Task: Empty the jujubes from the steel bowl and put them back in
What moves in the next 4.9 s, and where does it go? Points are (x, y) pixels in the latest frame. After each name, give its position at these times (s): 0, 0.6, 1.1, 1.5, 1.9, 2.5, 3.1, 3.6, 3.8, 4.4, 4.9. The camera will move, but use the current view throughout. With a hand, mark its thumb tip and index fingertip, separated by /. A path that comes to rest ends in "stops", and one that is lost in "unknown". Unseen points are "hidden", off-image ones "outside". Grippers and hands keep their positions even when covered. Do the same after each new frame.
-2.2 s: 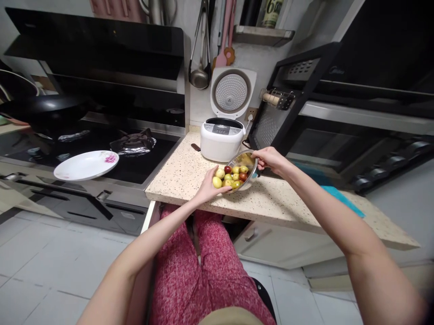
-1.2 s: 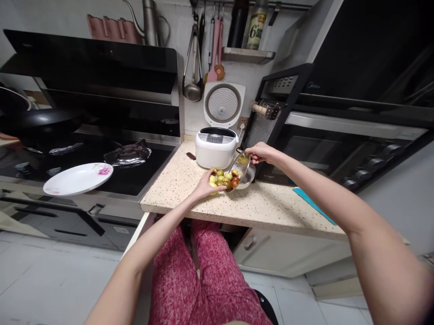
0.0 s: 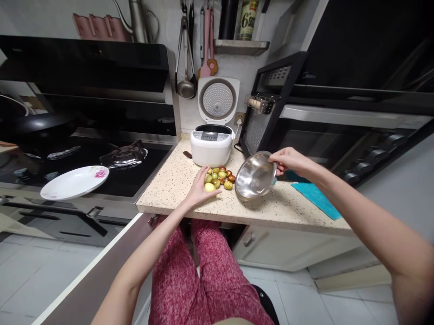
steel bowl: (256, 176) (247, 212) (230, 221) (234, 221) stops
speckled yellow jujube: (228, 185) (228, 185) (228, 185) (228, 185) (229, 185) (228, 202) (231, 209) stops
dark red jujube: (231, 179) (231, 179) (231, 179) (231, 179) (231, 179) (231, 179) (231, 179) (231, 179) (235, 182) (236, 175) (231, 200)
left hand: (221, 192)/(211, 167) (228, 245)/(230, 214) (224, 261)/(219, 240) (234, 263)/(220, 243) (236, 254)/(222, 247) (237, 253)/(224, 245) (238, 257)/(226, 239) (235, 257)/(225, 231) (235, 258)/(225, 232) (237, 261)/(225, 232) (235, 258)/(226, 234)
right hand: (263, 161)/(277, 165) (261, 195)/(272, 202) (243, 201)/(255, 207) (229, 183)/(232, 183) (229, 188)/(228, 184) (230, 208)/(222, 204) (232, 202)/(227, 199) (234, 179)/(232, 180) (235, 180)/(236, 181) (238, 180)/(233, 177) (235, 203)/(231, 204)

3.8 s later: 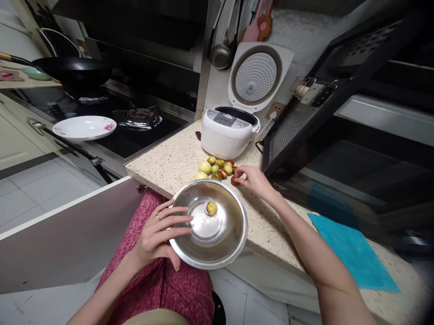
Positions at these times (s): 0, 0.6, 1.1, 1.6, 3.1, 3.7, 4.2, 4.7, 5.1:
speckled yellow jujube: (212, 208) (212, 208) (210, 211) (206, 218) stops
dark red jujube: (235, 181) (236, 174) (217, 200) (213, 207) (214, 205) (209, 204) stops
red jujube with yellow tip: (236, 170) (236, 170) (236, 170) (236, 170) (229, 187) (221, 218) (217, 225) (211, 234) (210, 234)
right hand: (236, 179)/(236, 180) (237, 181)/(233, 175) (221, 205)/(215, 204) (221, 202)/(216, 198) (230, 193)/(224, 184) (226, 224)/(218, 224) (236, 175)/(227, 172) (232, 178)/(223, 174) (231, 179)/(223, 172)

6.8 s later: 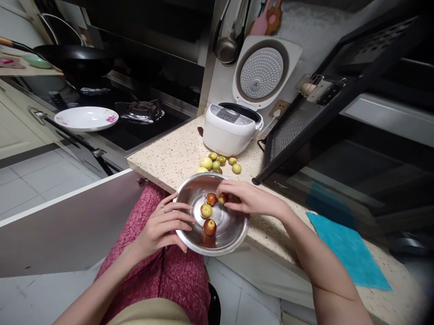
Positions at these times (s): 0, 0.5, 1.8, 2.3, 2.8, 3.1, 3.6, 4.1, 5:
red and yellow jujube: (222, 198) (222, 208) (221, 218) stops
yellow-green jujube: (236, 169) (236, 169) (239, 176) (226, 196) (223, 206) stops
half-red mottled jujube: (232, 161) (232, 161) (232, 161) (232, 161) (232, 161) (232, 161) (232, 161) (233, 169) (221, 185)
right hand: (226, 204)/(219, 202) (225, 207)/(221, 209) (237, 179)/(235, 175) (228, 201)/(219, 199) (227, 208)/(215, 211) (231, 191)/(222, 192) (247, 173)/(231, 160) (235, 172)/(231, 165) (223, 190)/(215, 182)

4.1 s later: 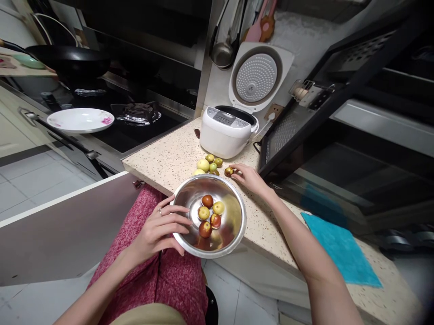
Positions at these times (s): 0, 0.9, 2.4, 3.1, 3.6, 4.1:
dark red jujube: (207, 200) (206, 201) (195, 202) stops
half-red mottled jujube: (229, 171) (217, 187) (206, 198) (207, 199) (206, 199) (203, 200)
yellow-brown jujube: (214, 172) (214, 172) (219, 172) (228, 174) (216, 196) (213, 198)
right hand: (232, 174)/(227, 167) (220, 192)/(211, 183) (223, 178)/(214, 173) (229, 179)/(225, 173) (221, 198)/(212, 198) (220, 195)/(208, 194)

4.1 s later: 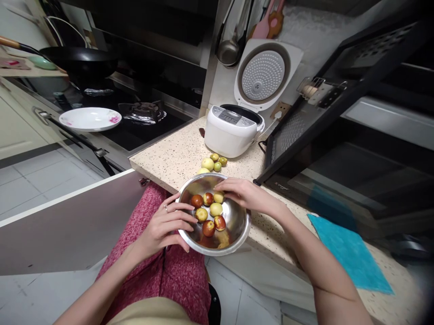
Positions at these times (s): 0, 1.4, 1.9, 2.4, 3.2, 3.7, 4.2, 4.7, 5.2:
steel bowl: (214, 214) (214, 215) (214, 214) (213, 214) (219, 211) (237, 206) stops
speckled yellow jujube: (201, 215) (202, 214) (201, 215) (201, 215) (206, 212) (223, 206) (225, 205) stops
dark red jujube: (197, 200) (197, 201) (197, 201) (196, 201) (198, 199) (216, 194) (218, 193) stops
red jujube with yellow tip: (208, 228) (209, 228) (209, 228) (209, 228) (213, 225) (229, 219) (232, 216) stops
red and yellow jujube: (220, 222) (220, 222) (220, 223) (219, 222) (223, 220) (238, 214) (241, 212) stops
yellow-green jujube: (216, 209) (216, 209) (216, 209) (216, 209) (218, 207) (234, 202) (237, 200) stops
half-red mottled jujube: (208, 199) (209, 199) (208, 199) (208, 198) (209, 198) (225, 193) (228, 191) stops
yellow-brown jujube: (218, 197) (220, 196) (220, 196) (218, 196) (218, 195) (232, 190) (238, 187) (241, 188) (241, 189)
small green jujube: (217, 166) (229, 171) (232, 173) (229, 192) (228, 203) (242, 199) (247, 196) (249, 197) (249, 199)
olive-green jujube: (222, 162) (222, 162) (222, 162) (222, 162) (222, 162) (222, 162) (226, 162) (230, 164) (221, 201)
left hand: (191, 250)/(193, 231) (192, 251)/(194, 231) (191, 252)/(193, 232) (190, 250)/(192, 232) (200, 245)/(200, 228) (212, 184)/(221, 182) unknown
right hand: (225, 194)/(213, 193) (231, 177)/(225, 172) (232, 177)/(227, 172) (231, 197)/(224, 193) (230, 191)/(227, 190) (243, 182)/(237, 179) (247, 184)/(238, 183) stops

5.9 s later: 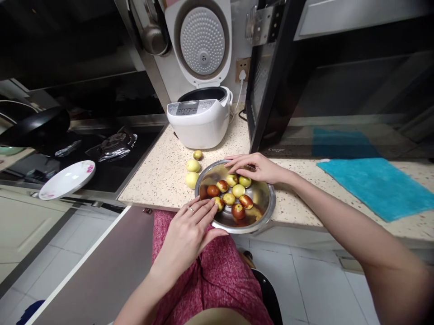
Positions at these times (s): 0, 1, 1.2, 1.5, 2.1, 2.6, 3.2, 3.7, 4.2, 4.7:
dark red jujube: (213, 190) (212, 191) (213, 191) (213, 190) (203, 190) (203, 190) (208, 191) (212, 191) stops
oval yellow-green jujube: (198, 154) (198, 154) (199, 153) (201, 153) (251, 191) stops
left hand: (227, 231)/(224, 205) (200, 155)/(198, 152) (200, 156)/(200, 152) (205, 158)/(208, 148) (249, 198)/(257, 194) (251, 197)/(262, 191) (227, 193)/(238, 182) (194, 188)/(194, 175) (195, 190)/(188, 180) (192, 189)/(183, 175)

